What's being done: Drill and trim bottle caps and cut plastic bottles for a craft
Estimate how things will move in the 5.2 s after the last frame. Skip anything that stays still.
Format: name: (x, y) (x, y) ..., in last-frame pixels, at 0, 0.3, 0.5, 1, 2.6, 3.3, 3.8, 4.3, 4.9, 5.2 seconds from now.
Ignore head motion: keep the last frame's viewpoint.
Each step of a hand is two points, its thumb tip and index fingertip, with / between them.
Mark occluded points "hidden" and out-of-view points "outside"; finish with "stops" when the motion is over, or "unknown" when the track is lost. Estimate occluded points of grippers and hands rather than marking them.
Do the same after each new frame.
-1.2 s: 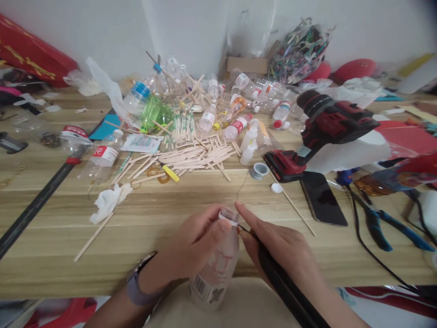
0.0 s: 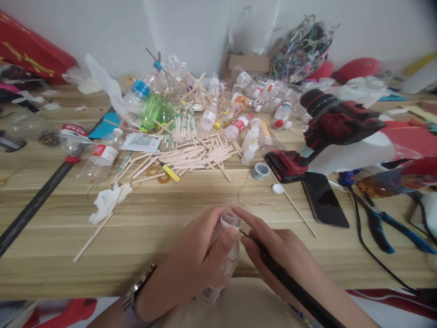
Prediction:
small translucent drink bottle with cartoon print: (221, 261) (222, 262) (222, 262) (220, 264) (216, 256) (212, 262) (213, 267) (212, 263) (211, 267) (208, 272)
black loop-handled scissors: (281, 275) (269, 278) (264, 274) (267, 275) (267, 276) (269, 277) (264, 273) (273, 274) (275, 278) (276, 283)
thin white plastic bottle-neck ring: (230, 224) (230, 223) (230, 224) (233, 220) (227, 211) (224, 214) (228, 214) (225, 212) (225, 215) (226, 217)
left hand: (236, 226)/(240, 220) (237, 225)/(240, 223) (237, 224)/(240, 221) (240, 223)/(237, 221) (229, 210)/(235, 217) (227, 212)/(235, 216) (235, 214)/(235, 218) (227, 209)/(231, 221) (231, 216)/(234, 226) (227, 215)/(234, 223)
right hand: (254, 245)/(231, 207) (257, 244)/(232, 206) (260, 242)/(232, 202) (260, 234)/(234, 205) (250, 231)/(233, 193) (246, 233)/(231, 197) (256, 232)/(227, 206) (243, 233)/(230, 195) (246, 233)/(228, 200) (244, 237)/(226, 206)

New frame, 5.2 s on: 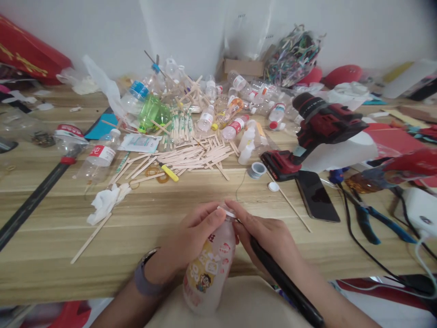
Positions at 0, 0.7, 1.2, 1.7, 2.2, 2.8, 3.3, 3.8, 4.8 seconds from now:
small translucent drink bottle with cartoon print: (210, 264) (212, 264) (217, 256) (213, 260) (197, 255) (190, 242) (205, 256) (197, 271) hidden
black loop-handled scissors: (274, 270) (274, 261) (280, 262) (276, 270) (263, 254) (234, 203) (242, 203) stops
thin white plastic bottle-neck ring: (227, 212) (228, 211) (230, 211) (229, 213) (226, 218) (213, 209) (232, 249) (235, 264) (231, 257)
left hand: (228, 210)/(234, 218) (225, 205)/(233, 215) (229, 204)/(229, 215) (228, 204)/(237, 217) (226, 207)/(228, 227) (214, 202)/(215, 216) (233, 274)/(234, 249) (229, 288)/(240, 282) unknown
right hand: (244, 232)/(226, 202) (243, 227)/(225, 200) (245, 223)/(231, 191) (245, 225)/(225, 200) (247, 220)/(228, 211) (239, 205)/(228, 187) (235, 264)/(225, 250) (235, 265)/(236, 268) (233, 265)/(233, 268)

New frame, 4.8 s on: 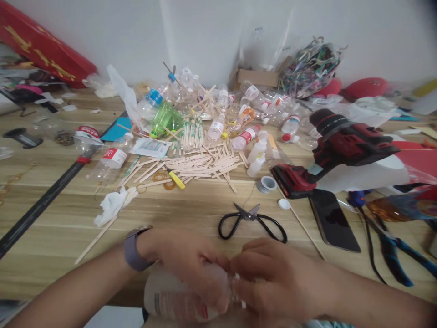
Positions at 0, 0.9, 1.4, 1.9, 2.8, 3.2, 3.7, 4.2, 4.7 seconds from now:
small translucent drink bottle with cartoon print: hidden (184, 295) (184, 309) (184, 213) (173, 190) stops
black loop-handled scissors: (251, 222) (251, 222) (251, 222) (251, 222) (251, 222) (251, 222) (247, 220) (263, 227) (279, 215)
white bottle cap: (284, 204) (284, 204) (284, 204) (284, 204) (282, 204) (258, 222) (217, 227) (216, 216) (227, 223)
thin white plastic bottle-neck ring: (236, 287) (235, 291) (238, 313) (242, 210) (242, 193) stops
right hand: (237, 296)/(237, 298) (224, 297)/(231, 281) outside/(240, 305) (237, 213)/(246, 217) (284, 207)/(282, 210) (263, 224)/(262, 228) (250, 225)/(248, 215) (273, 226)/(261, 215) (257, 226)/(262, 237)

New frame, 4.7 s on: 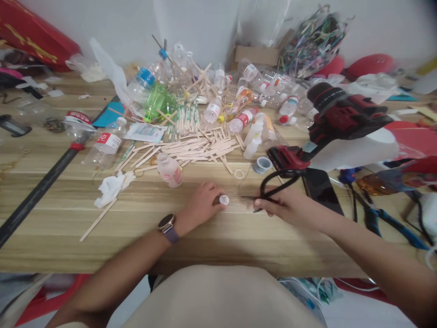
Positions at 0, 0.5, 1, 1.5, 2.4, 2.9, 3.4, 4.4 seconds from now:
black loop-handled scissors: (273, 189) (235, 191) (233, 191) (233, 192) (239, 197) (242, 199) (221, 200) (229, 204)
left hand: (225, 205)/(225, 196) (224, 204)/(229, 194) (224, 203)/(228, 196) (224, 202)/(228, 195) (189, 198)/(197, 179) (180, 212)/(190, 192) (173, 212)/(181, 194) (211, 205)/(218, 207)
right hand: (251, 200)/(257, 210) (235, 196)/(238, 196) (234, 196)/(238, 197) (241, 191)/(238, 196) unknown

